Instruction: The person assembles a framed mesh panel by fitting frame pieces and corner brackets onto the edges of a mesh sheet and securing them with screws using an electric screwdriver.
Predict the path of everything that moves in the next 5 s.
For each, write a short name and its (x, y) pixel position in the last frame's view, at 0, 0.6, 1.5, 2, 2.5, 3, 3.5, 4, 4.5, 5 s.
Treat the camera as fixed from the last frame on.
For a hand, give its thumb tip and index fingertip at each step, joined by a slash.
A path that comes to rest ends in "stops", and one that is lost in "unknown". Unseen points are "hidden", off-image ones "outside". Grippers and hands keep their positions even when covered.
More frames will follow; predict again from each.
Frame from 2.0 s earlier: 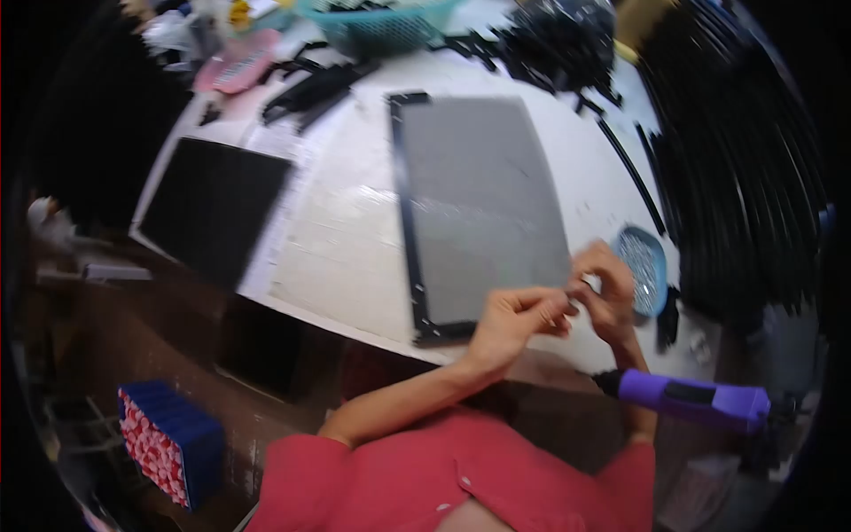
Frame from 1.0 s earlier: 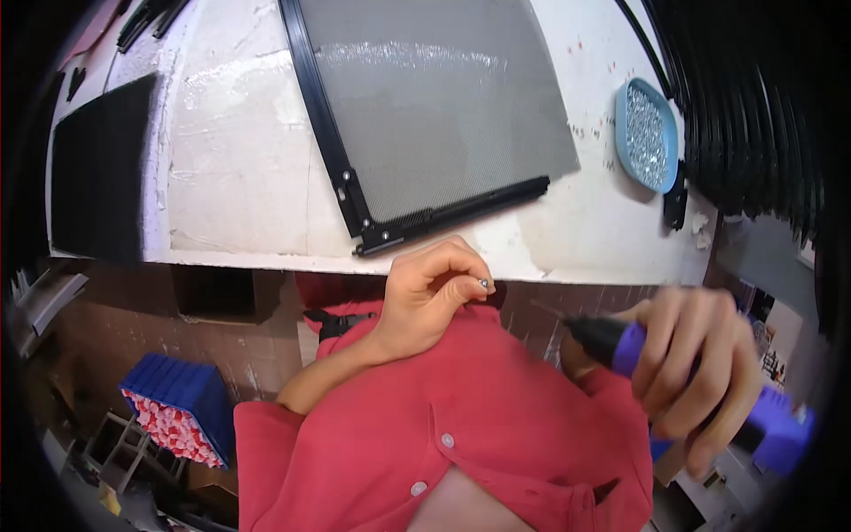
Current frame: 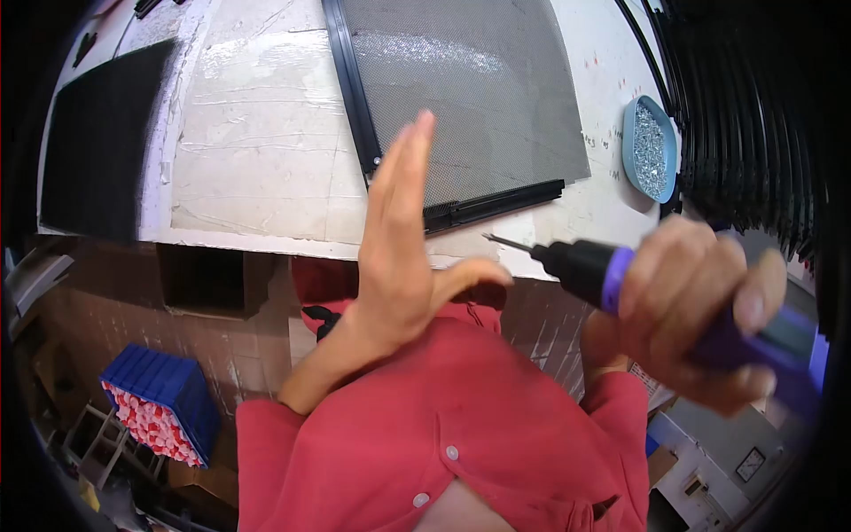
purple electric screwdriver: (691, 313) (645, 235) (724, 343) (736, 345) (673, 377) (650, 277) (588, 214) (603, 218) (722, 278) (735, 355)
gray mesh panel with black frame: (463, 82) (457, 84) (415, 76) (415, 76) (415, 76) (415, 76) (411, 84) (412, 87) (383, 86) (370, 47)
small silver screw: (488, 237) (454, 204) (401, 214) (373, 220) (373, 220) hidden hidden hidden hidden hidden
small silver screw: hidden hidden hidden hidden (501, 293) (453, 238) (389, 188) (386, 174) hidden hidden
left hand: (502, 259)/(435, 148) (473, 216)/(432, 131) (640, 133)/(640, 135) (674, 216)/(667, 206) (504, 293)/(506, 202) (465, 242)/(432, 124) (455, 224)/(414, 122) (459, 220)/(413, 122) (415, 244)/(417, 197) (430, 216)/(440, 177)
right hand: (744, 428)/(748, 326) (676, 240)/(618, 148) (697, 377)/(724, 312) (739, 386)/(765, 318) (663, 468)/(724, 393) (733, 405)/(721, 240) (607, 280)/(564, 126) (523, 202)/(534, 129) (751, 370)/(758, 237) (660, 122)/(652, 78)

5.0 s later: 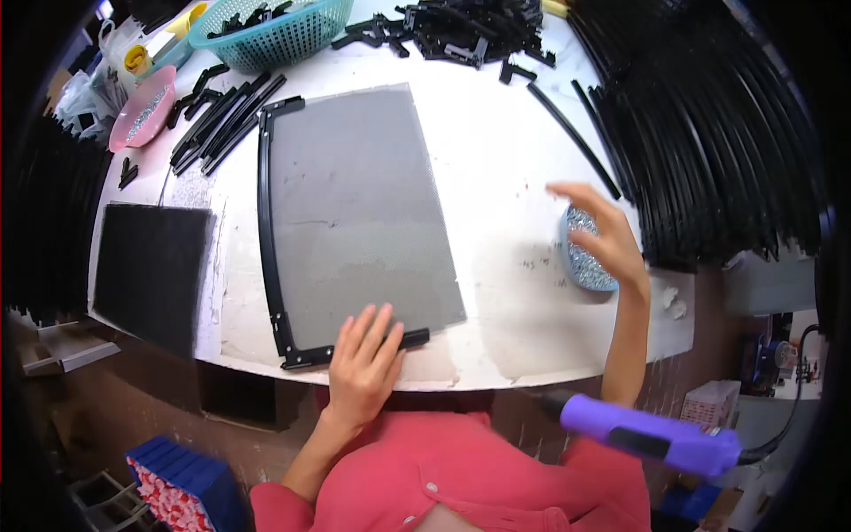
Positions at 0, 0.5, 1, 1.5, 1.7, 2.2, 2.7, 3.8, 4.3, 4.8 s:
purple electric screwdriver: (641, 434) (641, 434) (641, 434) (641, 434) (641, 434) (641, 434) (641, 434) (641, 434) (641, 434) (592, 375)
gray mesh panel with black frame: (356, 213) (356, 213) (356, 213) (356, 213) (356, 213) (361, 240) (359, 238) (366, 243) stops
black L-shaped corner bracket: (513, 70) (505, 59) (522, 59) (483, 253) (475, 289) (480, 302) (468, 293) stops
small silver screw: hidden hidden hidden hidden hidden hidden hidden hidden (482, 308) (470, 377)
left hand: (398, 354)/(397, 328) (410, 344)/(401, 326) (406, 340)/(397, 322) (411, 339)/(397, 322) (409, 343)/(399, 325) (410, 350)/(400, 328) (412, 339)/(405, 319) (479, 326)/(481, 295) (486, 321)/(482, 313) (458, 377)/(468, 373)
right hand: (558, 239)/(556, 195) (500, 68)/(502, 64) (523, 67)/(521, 50) (501, 252)/(497, 240) (493, 325)/(483, 288) (490, 328)/(481, 301) (468, 321)/(472, 269) (583, 254)/(585, 250) (574, 294)/(562, 274) (596, 464)/(591, 387)

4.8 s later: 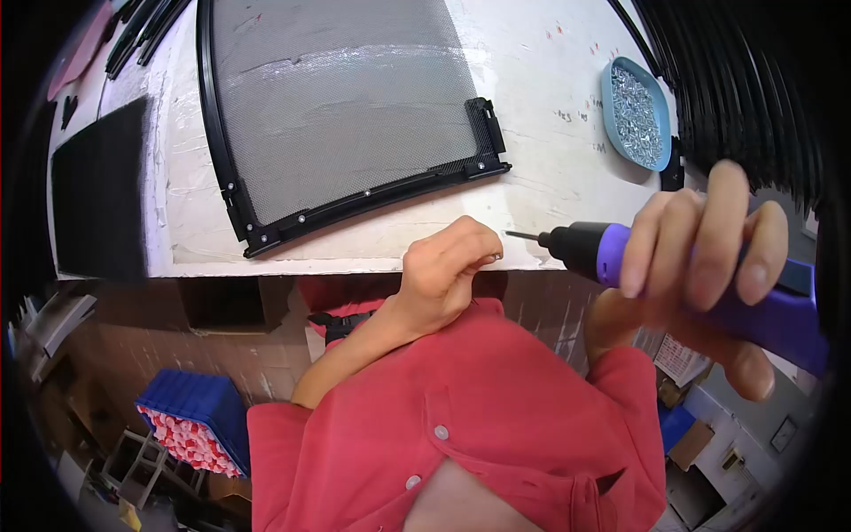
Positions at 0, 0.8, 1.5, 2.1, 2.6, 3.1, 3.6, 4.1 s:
purple electric screwdriver: (698, 279) (691, 320) (668, 164) (664, 145) (740, 317) (737, 317) (744, 329) (694, 318)
gray mesh panel with black frame: (343, 86) (343, 86) (343, 87) (343, 88) (330, 63) stops
small silver screw: (497, 255) (489, 252) (490, 143) (488, 145) hidden hidden hidden (471, 180)
left hand: (479, 255)/(497, 249) (485, 236)/(486, 252) (478, 176)/(475, 156) (476, 184)/(475, 162) (621, 109)/(625, 108) (627, 124)/(631, 125) (623, 164)/(624, 159) (459, 255)/(466, 243)
right hand: (707, 426)/(747, 311) (707, 469)/(714, 349) (795, 239)/(626, 43) (717, 220)/(604, 83) (715, 380)/(770, 316) (725, 386)/(741, 301) (733, 398)/(760, 307) (719, 465)/(756, 324)

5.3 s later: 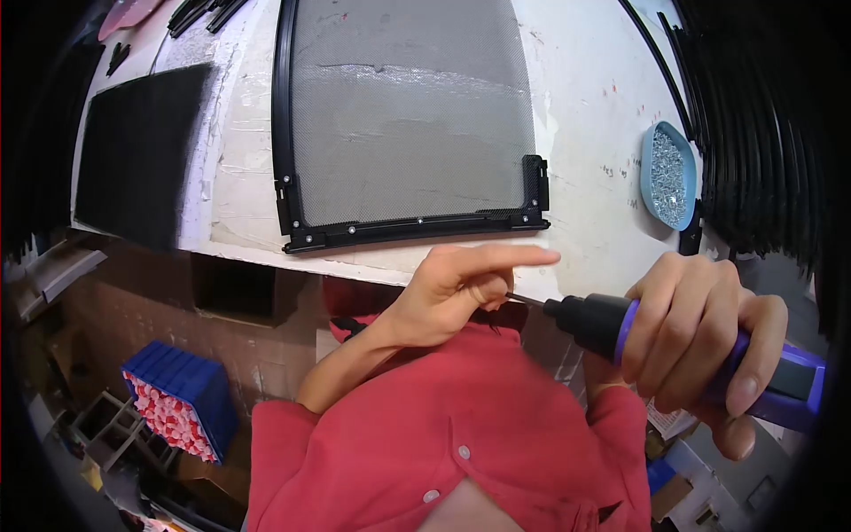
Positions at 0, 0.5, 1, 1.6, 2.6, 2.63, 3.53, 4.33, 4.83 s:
purple electric screwdriver: (698, 356) hidden hidden outside (781, 441) hidden hidden hidden hidden
gray mesh panel with black frame: (410, 100) (410, 100) (410, 100) (404, 96) (390, 53) (390, 53) (462, 66) (428, 63) (428, 63)
black L-shaped corner bracket: (533, 207) (533, 207) (533, 207) (534, 202) (538, 207) (538, 207) (318, 226) hidden hidden
small silver screw: (508, 294) (511, 271) (500, 262) (473, 241) hidden hidden hidden hidden hidden
left hand: (510, 284)/(545, 254) (518, 251)/(531, 203) (510, 242)/(530, 205) (485, 246)/(476, 130) (480, 270)/(475, 205) (461, 284)/(457, 238) (262, 151)/(231, 102) unknown
right hand: (708, 472)/(729, 404) (712, 447)/(732, 362) (703, 456)/(741, 364) (702, 347)/(645, 180) (774, 366)/(758, 337) (760, 326)/(715, 225) (677, 117)/(667, 105) unknown

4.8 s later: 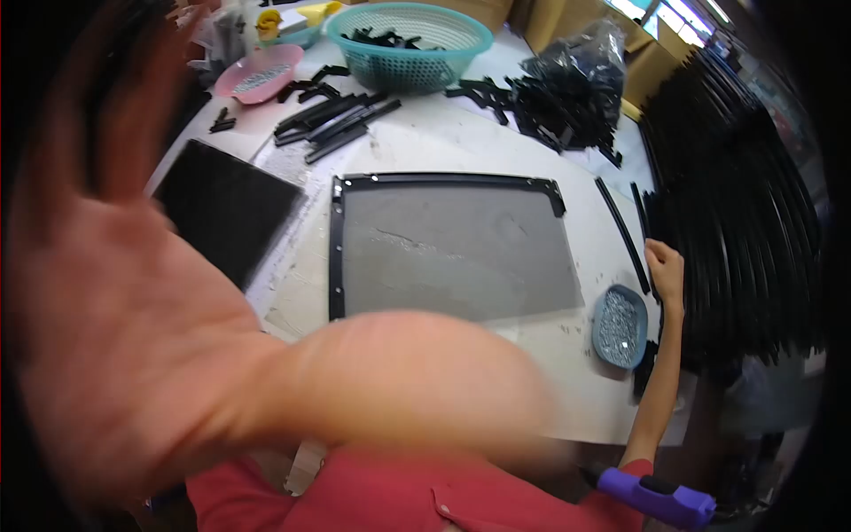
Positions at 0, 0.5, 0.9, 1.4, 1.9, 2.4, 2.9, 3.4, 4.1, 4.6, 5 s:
gray mesh panel with black frame: (452, 250) (452, 250) (452, 250) (445, 251) (448, 249) (446, 250) (437, 249) (444, 260) (456, 266) stops
black L-shaped corner bracket: hidden (364, 334) (364, 334) (355, 330) (362, 331) (361, 334) (361, 337) (364, 348) (378, 355) hidden hidden
long black frame strip: (626, 233) (612, 224) (582, 209) (484, 288) (500, 333) (499, 322) (495, 316) (488, 329) (494, 335) (506, 336) (496, 338)
right hand: (648, 252)/(650, 242) (633, 245)/(629, 227) (602, 231)/(597, 209) (502, 296)/(495, 280) (510, 325)/(498, 313) (513, 314)/(501, 299) (487, 309)/(474, 299) (473, 323)/(461, 313) (469, 331)/(453, 323) (478, 342)/(464, 327) (480, 350)/(463, 329)

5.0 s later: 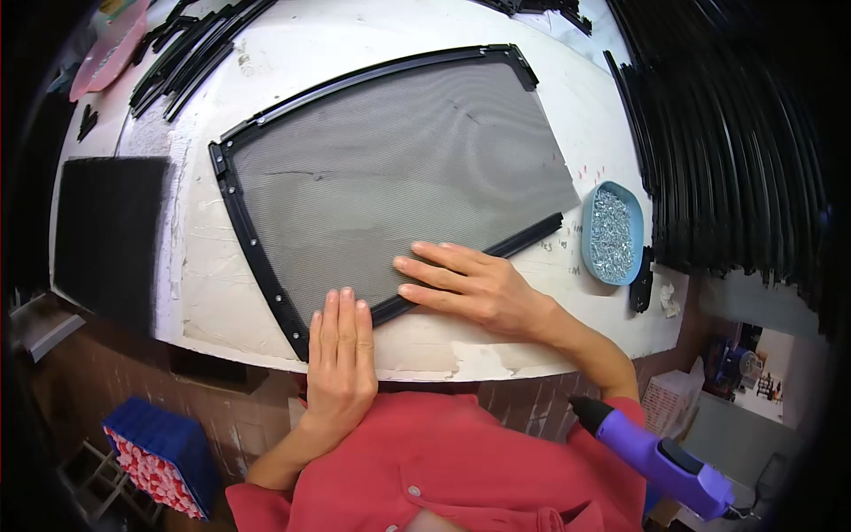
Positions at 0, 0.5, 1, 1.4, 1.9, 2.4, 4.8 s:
purple electric screwdriver: (658, 459) (658, 459) (658, 459) (658, 459) (673, 388) (625, 414) hidden
small silver screw: hidden hidden hidden (498, 372) (462, 402) (406, 393) hidden
left hand: (353, 337)/(360, 302) (374, 325)/(361, 299) (386, 349)/(378, 330) (496, 380)/(510, 372) (458, 395)/(458, 395) (400, 390)/(413, 389) unknown
right hand: (438, 305)/(409, 287) (610, 217)/(615, 190) (605, 235)/(607, 232) (502, 392)/(504, 371) (667, 472)/(669, 458) outside/(533, 530) unknown

